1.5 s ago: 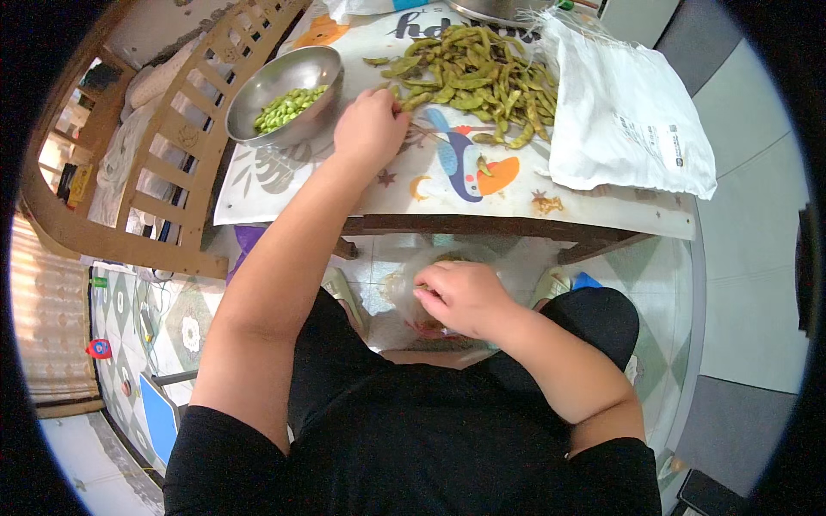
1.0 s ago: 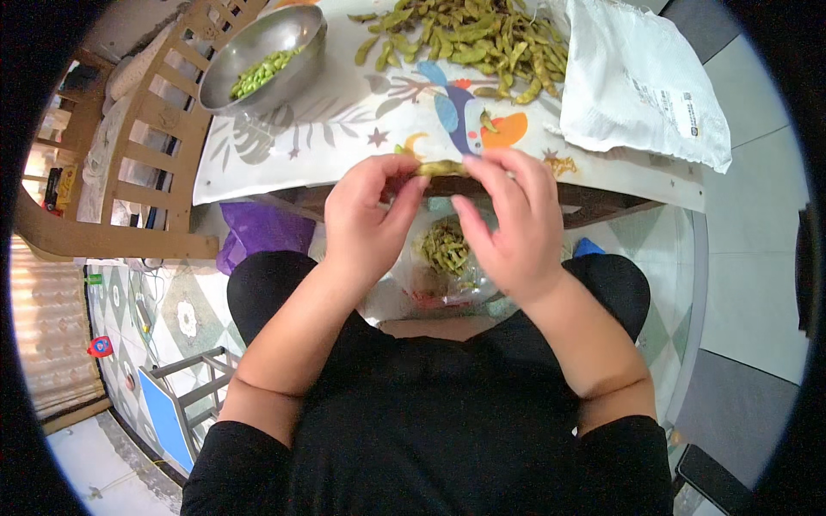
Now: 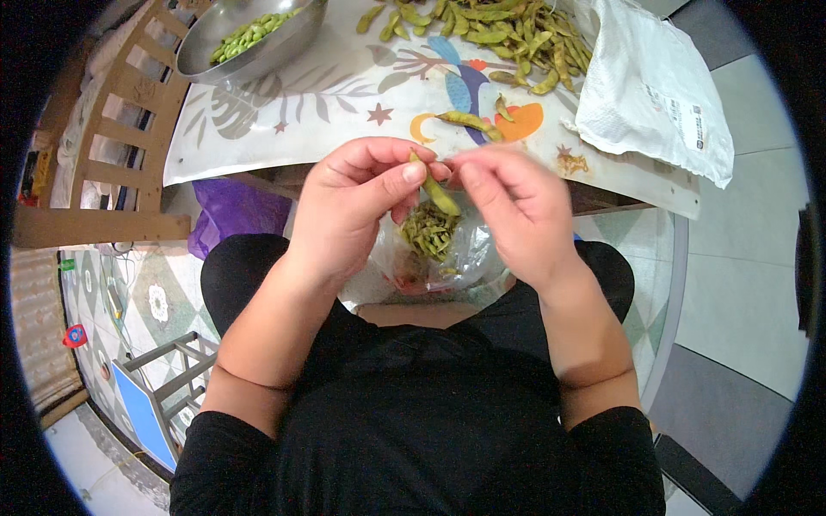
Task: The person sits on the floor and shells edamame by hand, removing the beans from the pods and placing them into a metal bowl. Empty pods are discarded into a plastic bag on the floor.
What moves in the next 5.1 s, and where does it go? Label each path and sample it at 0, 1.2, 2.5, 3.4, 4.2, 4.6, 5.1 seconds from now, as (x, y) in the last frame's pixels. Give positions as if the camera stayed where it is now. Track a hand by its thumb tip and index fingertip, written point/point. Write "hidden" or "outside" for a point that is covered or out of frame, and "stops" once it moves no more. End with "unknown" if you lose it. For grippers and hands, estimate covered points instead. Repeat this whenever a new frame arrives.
green edamame pod: (435, 188) (415, 232) (427, 215) (420, 204) (421, 198) (425, 196) (413, 197)
left hand: (414, 168)/(424, 157) (421, 229)/(419, 221) (411, 205)/(431, 209) (408, 203)/(413, 209) (417, 204)/(430, 195) (417, 210)/(424, 207) (416, 208)/(420, 206)
right hand: (463, 177)/(461, 169) (423, 234)/(423, 253) (433, 218)/(440, 222) (431, 216)/(439, 227) (431, 210)/(437, 213) (442, 210)/(445, 220) (432, 203)/(434, 220)

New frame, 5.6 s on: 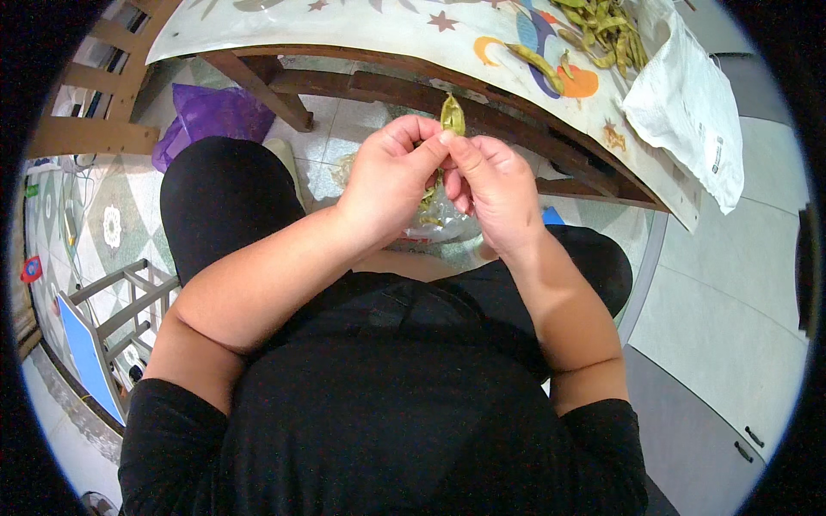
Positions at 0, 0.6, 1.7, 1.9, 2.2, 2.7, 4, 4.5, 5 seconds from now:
green edamame pod: (452, 119) (465, 123) (478, 135) (487, 143) (497, 140) hidden hidden hidden hidden
long yellowish edamame pod: (537, 64) (537, 64) (537, 64) (537, 64) (537, 64) (537, 64) (470, 176) (477, 163) (469, 179)
handful of shelled beans: hidden hidden hidden (465, 158) (450, 130) hidden hidden hidden (425, 153)
left hand: (447, 132)/(455, 149) (450, 131)/(455, 132) (463, 157)/(467, 140) (462, 162)/(469, 136) (445, 128)/(457, 117) (446, 133)/(451, 142) (471, 157)/(487, 137) (463, 134)/(482, 134) (463, 139)/(467, 145)
right hand: (452, 137)/(449, 166) (471, 138)/(459, 162) (467, 153)/(471, 177) (473, 148)/(473, 173) (480, 144)/(481, 169) (548, 115)/(560, 112) (476, 162)/(462, 178) (488, 149)/(474, 167) (468, 166)/(461, 176)

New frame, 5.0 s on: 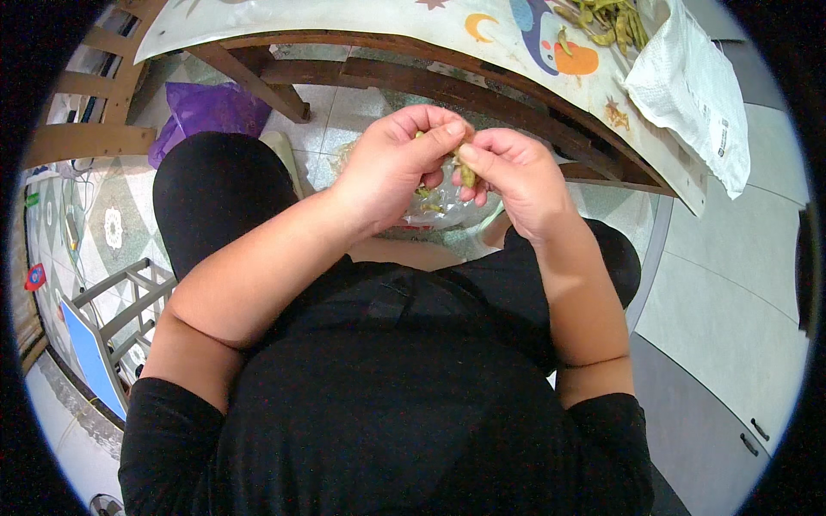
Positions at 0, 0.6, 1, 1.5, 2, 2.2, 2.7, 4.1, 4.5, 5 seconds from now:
long yellowish edamame pod: (466, 160) (477, 141) (466, 158) (468, 162) (456, 154) (467, 151) (473, 145) (526, 131) hidden hidden
handful of shelled beans: (419, 135) (428, 145) (431, 154) (433, 164) (436, 174) hidden hidden (446, 161) (449, 157) (435, 155)
left hand: (458, 119)/(463, 126) (469, 144)/(463, 151) (455, 141)/(456, 160) (455, 153)/(450, 168) (453, 145)/(456, 149) (454, 146)/(463, 146) (474, 163)/(467, 164) (429, 117)/(476, 132) (435, 113)/(478, 120) (437, 125)/(454, 142)
right hand: (465, 147)/(458, 158) (484, 143)/(468, 144) (470, 163)/(470, 159) (470, 160)/(468, 165) (472, 154)/(470, 147) (476, 148)/(477, 137) (482, 150)/(480, 149) (516, 133)/(525, 126) (505, 136)/(505, 131) (533, 135)/(535, 131)

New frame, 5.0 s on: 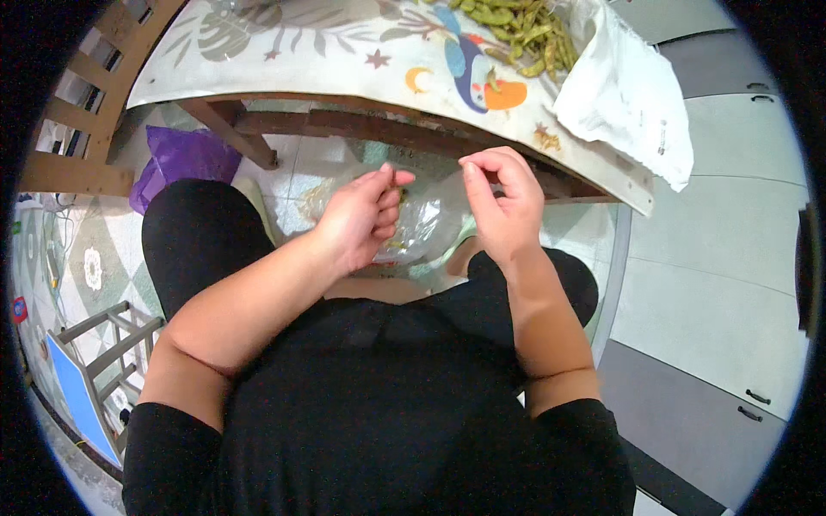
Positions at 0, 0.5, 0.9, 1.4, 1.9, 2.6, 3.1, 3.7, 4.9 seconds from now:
small edamame pod piece: (492, 79) (492, 79) (487, 99) hidden hidden hidden hidden hidden hidden
yellow-green edamame pod: hidden hidden hidden (531, 70) (487, 124) (415, 172) (409, 200) (413, 193) (407, 192)
handful of shelled beans: (389, 195) (377, 195) (368, 195) (370, 190) (371, 181) (373, 167) hidden hidden (368, 186)
left hand: (389, 168)/(405, 182) (391, 166)/(409, 173) (378, 156)/(394, 165) (382, 154)/(400, 155) (401, 163)/(417, 157) (417, 179)/(416, 171) (386, 215)/(387, 209) (405, 195)/(399, 193) (400, 187)/(400, 189)
right hand: (471, 168)/(472, 165) (520, 64)/(526, 60) (502, 99)/(505, 95) (542, 85)/(542, 80) (494, 121)/(478, 110) (426, 193)/(420, 195) (424, 219)/(428, 218) (418, 187)/(413, 209) (413, 190)/(395, 209)

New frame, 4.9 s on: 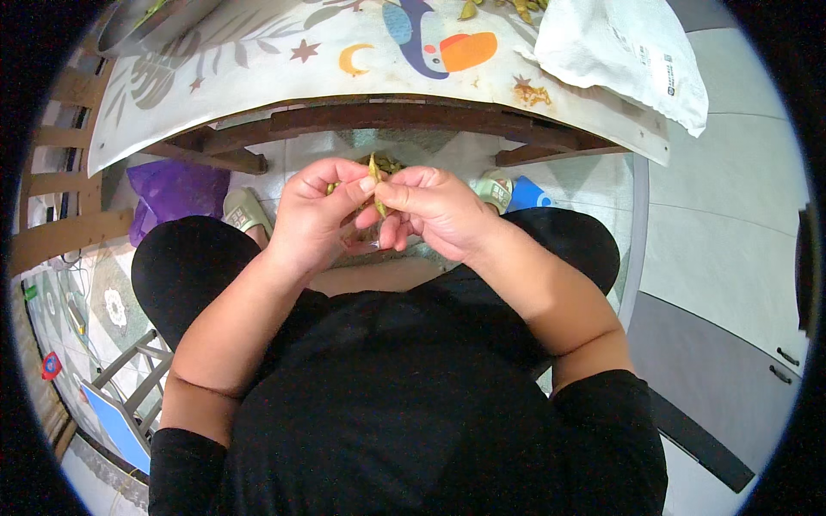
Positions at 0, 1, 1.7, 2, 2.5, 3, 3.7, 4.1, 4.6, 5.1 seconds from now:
yellow-green edamame pod: (377, 184) (374, 160) (375, 164) (379, 155) (390, 156) (389, 159) (410, 158) hidden hidden hidden
plump green edamame pod: hidden hidden hidden hidden hidden hidden hidden hidden outside (377, 157)
handful of shelled beans: (333, 188) (336, 179) (353, 203) (360, 200) (362, 201) (356, 191) (344, 186) (343, 177) (335, 177) (325, 176)
left hand: (368, 181)/(370, 183) (371, 166)/(379, 163) (358, 158)/(371, 163) (373, 164)/(379, 175) (381, 171)/(392, 176) (388, 180)/(388, 184) (340, 158)/(359, 149) (327, 148)/(347, 155) (347, 151)/(365, 147) (364, 163)/(375, 142)
right hand: (382, 182)/(368, 205) (387, 174)/(380, 185) (392, 161)/(384, 174) (392, 158)/(385, 171) (403, 156)/(399, 163) (395, 168)/(400, 173) (414, 165)/(420, 170) (475, 106)/(478, 106) outside (401, 158)/(397, 147)

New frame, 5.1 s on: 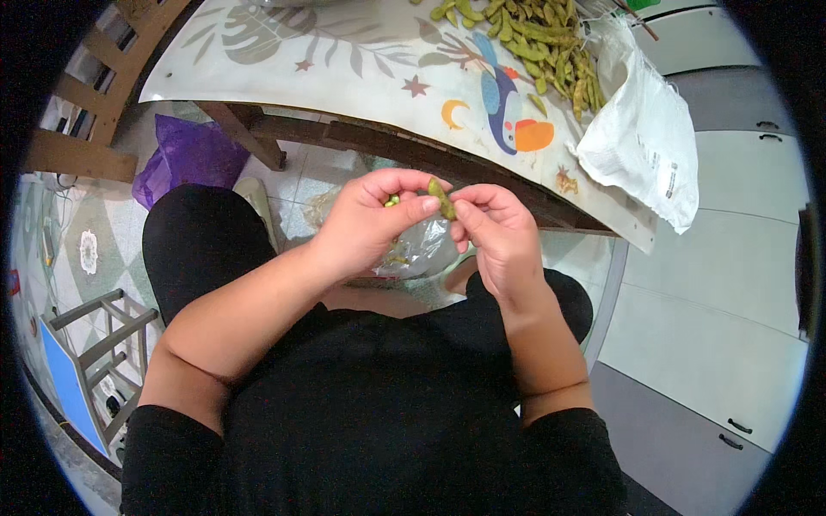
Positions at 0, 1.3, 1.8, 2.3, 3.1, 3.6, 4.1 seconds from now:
plump green edamame pod: (441, 200) (438, 225) (444, 224) (446, 215) (435, 208) stops
handful of shelled beans: (392, 201) hidden (393, 215) (403, 217) (401, 225) hidden hidden
left hand: (433, 202)/(443, 187) (428, 206)/(432, 210) (431, 212)/(438, 196) (440, 221)/(450, 206) (416, 193)/(425, 198) (411, 184)/(421, 195) (421, 194)/(426, 198)
right hand: (462, 207)/(458, 197) (443, 215)/(427, 231) (450, 214)/(434, 230) (445, 228)/(450, 226) (438, 223)/(446, 223) stops

